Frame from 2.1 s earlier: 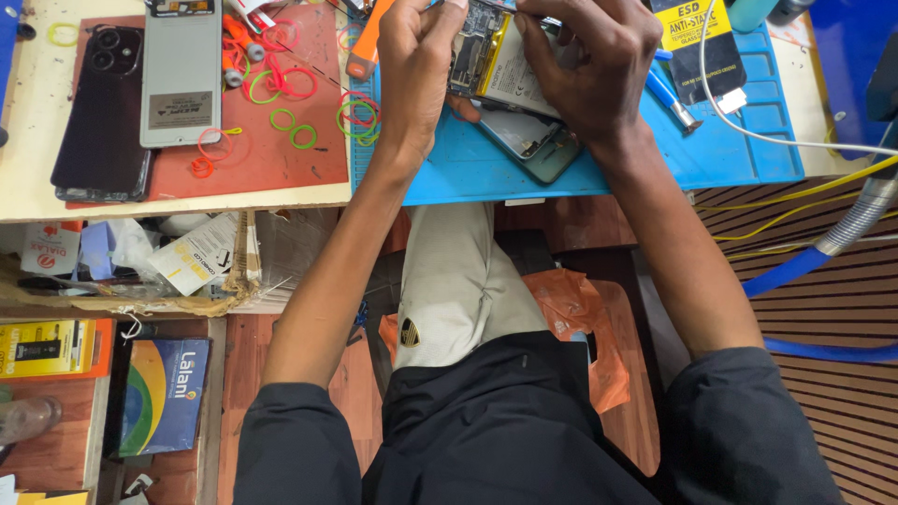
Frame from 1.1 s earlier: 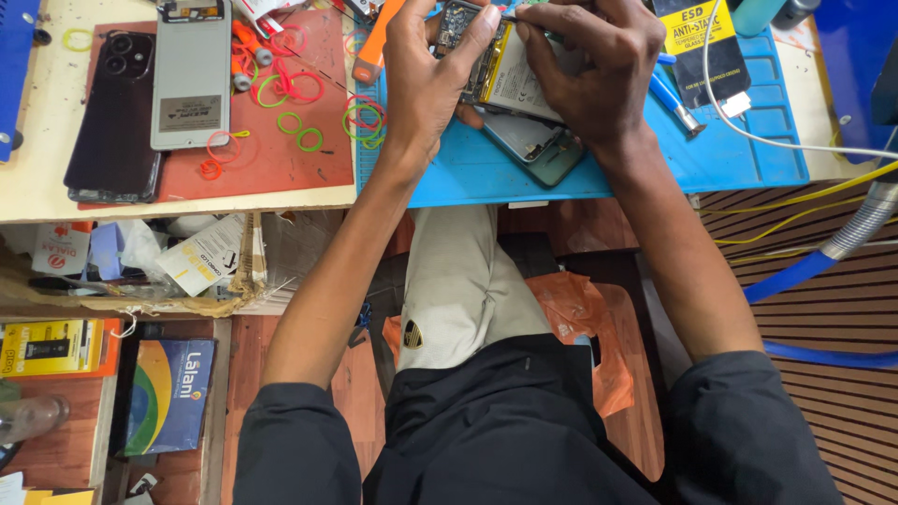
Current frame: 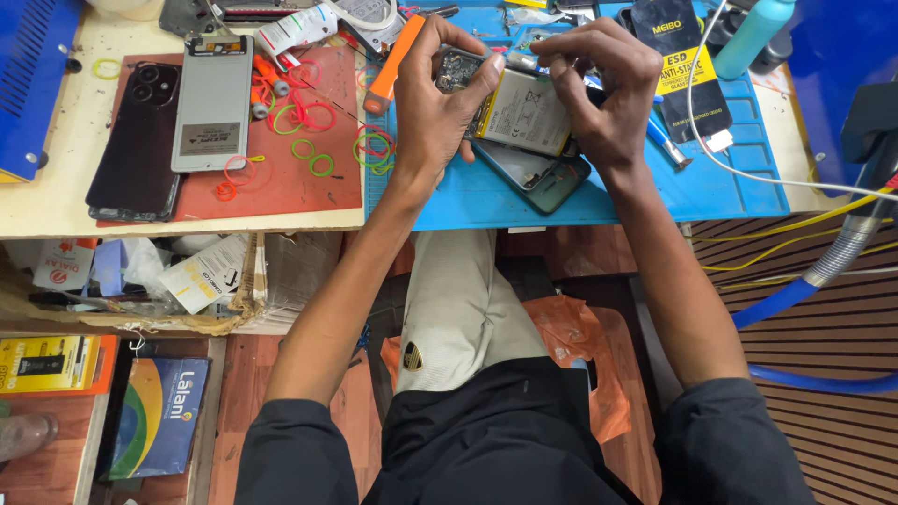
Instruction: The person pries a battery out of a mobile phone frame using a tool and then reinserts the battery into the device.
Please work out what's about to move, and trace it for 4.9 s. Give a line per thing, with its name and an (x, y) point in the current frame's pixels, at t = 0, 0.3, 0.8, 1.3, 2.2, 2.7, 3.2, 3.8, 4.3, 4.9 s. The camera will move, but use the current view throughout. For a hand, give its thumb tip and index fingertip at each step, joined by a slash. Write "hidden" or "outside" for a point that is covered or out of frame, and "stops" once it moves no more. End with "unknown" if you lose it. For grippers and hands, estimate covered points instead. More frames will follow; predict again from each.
opened phone frame with battery: (522, 109) (525, 78) (550, 80) (551, 100) (520, 144) (521, 145) (511, 120) (512, 124) stops
left hand: (500, 57)/(476, 54) (473, 34)/(452, 37) (498, 60)/(520, 57) (521, 75)/(519, 85) (530, 75)/(510, 103) (531, 69)/(520, 84) (501, 47)/(497, 66) (504, 51)/(506, 46) (509, 50)/(507, 54) (513, 51)/(509, 55)
right hand: (558, 63)/(543, 47) (542, 57)/(565, 1) (565, 45)/outside (564, 64)/outside (524, 111)/outside (515, 99)/(566, 34) (552, 50)/(560, 22) (546, 57)/(549, 35) (545, 60)/(552, 42) (547, 59)/(552, 43)

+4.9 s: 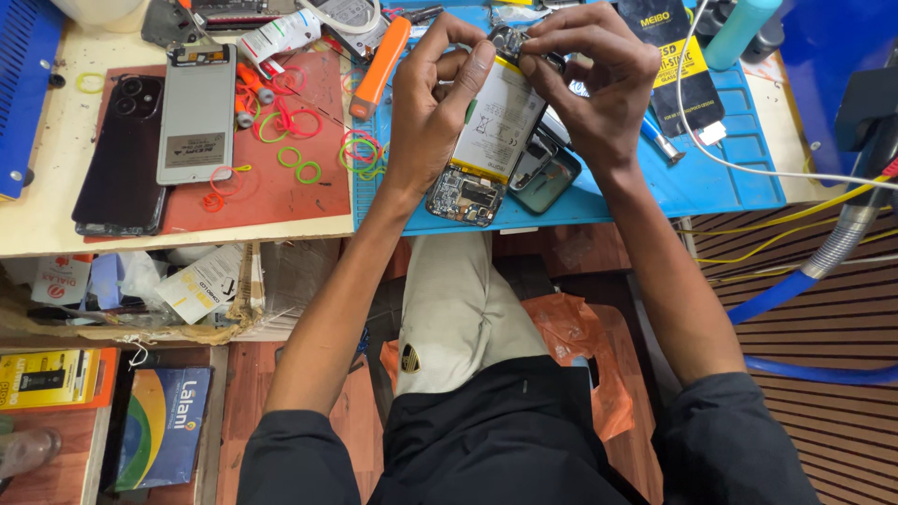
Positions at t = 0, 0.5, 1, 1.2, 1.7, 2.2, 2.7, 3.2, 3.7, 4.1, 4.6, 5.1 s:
right hand: (525, 59)/(529, 43) (521, 58)/(528, 50) (518, 58)/(525, 47) (517, 58)/(523, 42) (518, 52)/(523, 42) (517, 58)/(528, 34) (522, 52)/(531, 32) (512, 71)/(516, 52) (515, 76)/(520, 49) (515, 74)/(520, 48) (517, 62)/(519, 51) (515, 71)/(515, 52)

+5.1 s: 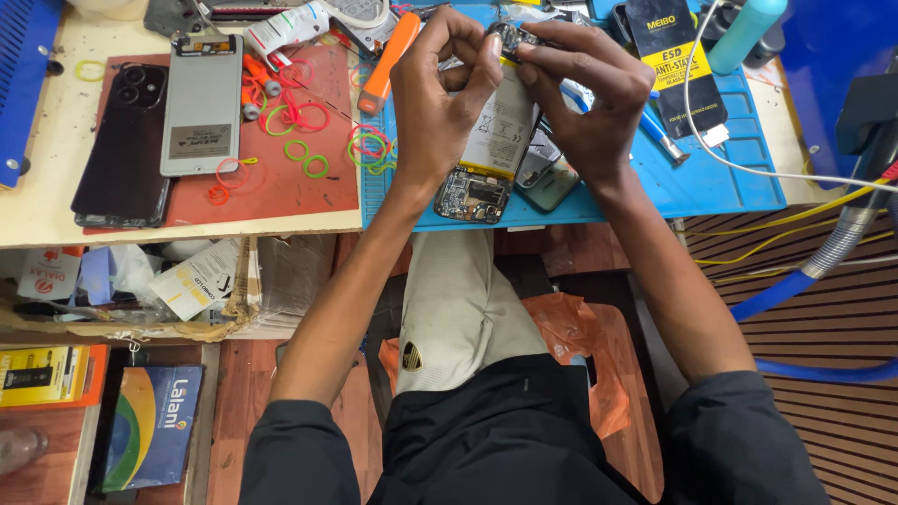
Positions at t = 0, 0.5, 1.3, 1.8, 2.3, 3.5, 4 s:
opened phone frame with battery: (498, 126) (500, 126) (504, 129) (505, 129) (502, 125) (450, 89) (454, 93)
left hand: (499, 39)/(485, 51) (505, 43)/(490, 51) (507, 48)/(494, 55) (512, 47)/(496, 56) (499, 40)/(494, 51) (403, 25)/(438, 34) (400, 21)/(450, 26)
right hand: (523, 66)/(525, 46) (535, 47)/(537, 18) (534, 38)/(528, 26) (534, 40)/(529, 26) (530, 41)/(519, 25) (522, 88)/(513, 77) (516, 140)/(509, 116)

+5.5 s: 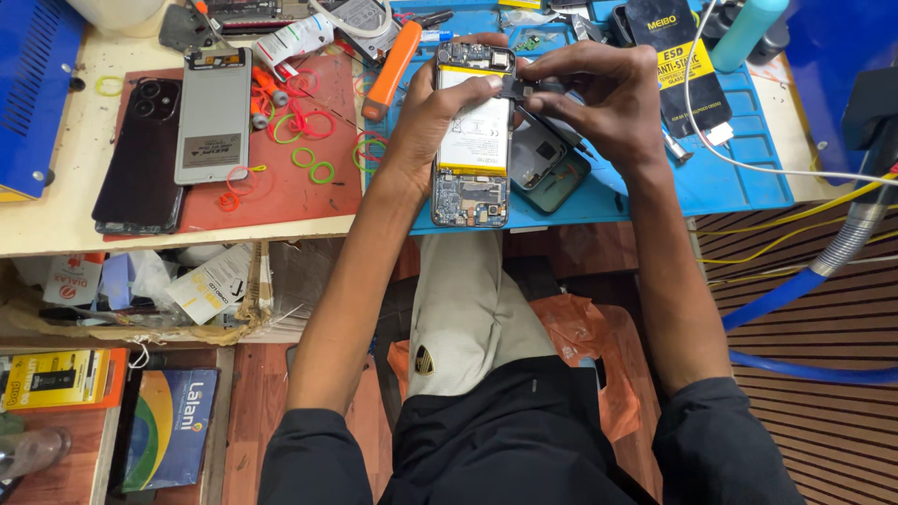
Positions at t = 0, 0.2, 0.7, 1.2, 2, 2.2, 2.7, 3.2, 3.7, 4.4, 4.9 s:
opened phone frame with battery: (473, 133) (471, 131) (478, 139) (482, 143) (483, 147) stops
small black plastic speaker cover: (514, 88) (510, 86) (494, 60) (494, 66) (495, 69) (493, 68) (496, 72) (508, 83) stops
left hand: (494, 87)/(503, 40) (491, 85)/(498, 39) (432, 27)/(508, 43) (456, 34)/(523, 49) (453, 35)/(514, 59) (446, 19)/(524, 68) (467, 32)/(525, 73) (494, 45)/(526, 76) (494, 51)/(532, 61) (489, 50)/(530, 41) (496, 59)/(535, 54)
right hand: (526, 102)/(529, 64) (522, 103)/(528, 74) (532, 73)/(539, 57) (509, 80)/(515, 64) (515, 85)/(519, 62) (511, 86)/(515, 66) (506, 92)/(512, 71) (507, 95)/(518, 77) (517, 83)/(517, 73) (546, 77)/(530, 77) (538, 83)/(532, 76)

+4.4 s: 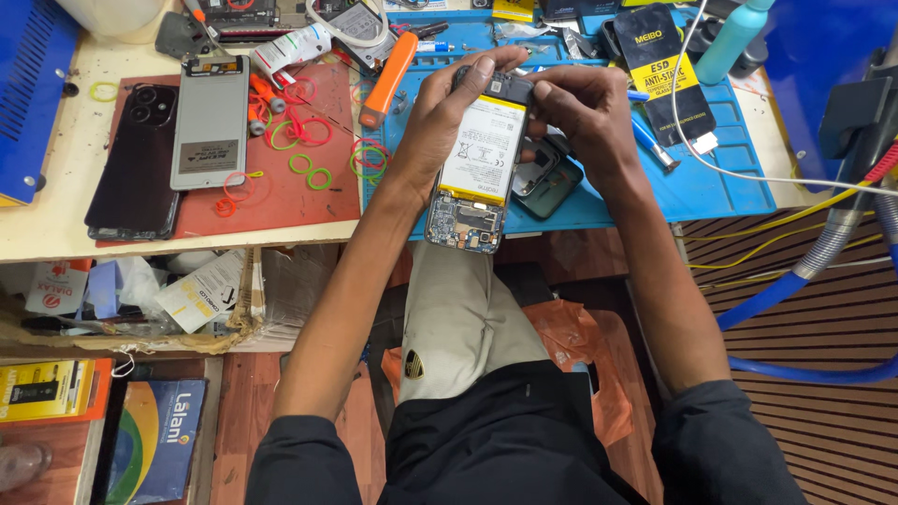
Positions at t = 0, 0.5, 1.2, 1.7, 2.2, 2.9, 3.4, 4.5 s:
opened phone frame with battery: (483, 159) (481, 160) (463, 141) (465, 152) (467, 152) (468, 158) (469, 168) (470, 172)
small black plastic speaker cover: (504, 88) (504, 91) (468, 67) (474, 79) (479, 81) (484, 92) (493, 105) (496, 110)
dark grey pen-style screwdriver: (530, 130) (530, 130) (530, 130) (525, 120) (551, 43) (567, 43) (550, 41) (568, 44)
left hand: (484, 61)/(523, 53) (490, 70)/(528, 65) (442, 43)/(475, 48) (449, 53)/(481, 60) (453, 53)/(480, 63) (463, 61)/(492, 71) (477, 69)/(499, 85) (481, 75)/(510, 80)
right hand: (538, 88)/(523, 87) (531, 93)/(525, 87) (522, 99)/(534, 90) (537, 112)/(529, 98) (569, 44)/(558, 42) (587, 44)/(556, 22) (564, 32)/outside (549, 59)/(579, 3)

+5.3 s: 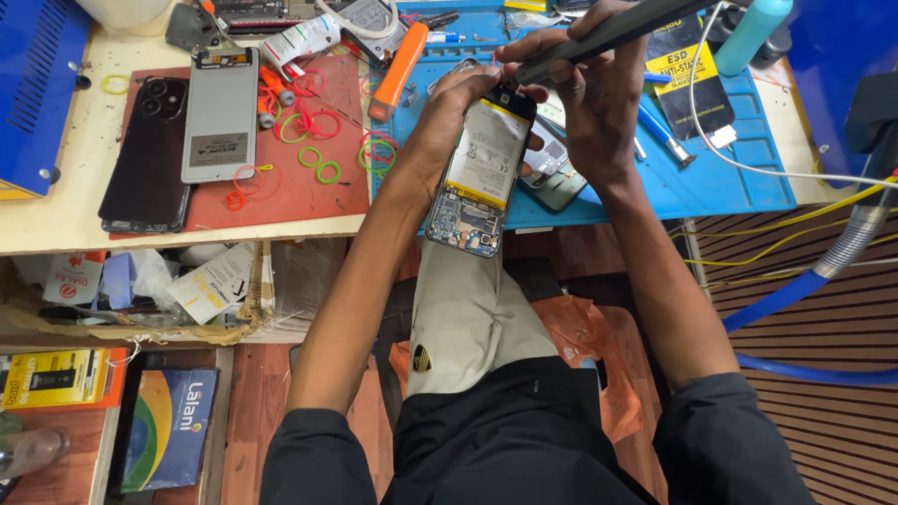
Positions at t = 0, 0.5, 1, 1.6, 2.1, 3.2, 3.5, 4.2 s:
dark grey pen-style screwdriver: (603, 35) (588, 39) (581, 43) (574, 47) (572, 44) (581, 50) (607, 40) (580, 50)
left hand: (494, 67)/(519, 68) (489, 66)/(522, 72) (475, 50)/(522, 73) (483, 56)/(527, 72) (486, 55)/(524, 63) (481, 60)/(517, 74) (475, 45)/(528, 53) (481, 46)/(538, 54)
right hand: (559, 68)/(581, 33) (553, 64)/(577, 34) (551, 67)/(572, 30) (548, 71)/(568, 36) (551, 56)/(565, 33) (549, 68)/(563, 40) (574, 44)/(592, 30) (532, 99)/(530, 82)

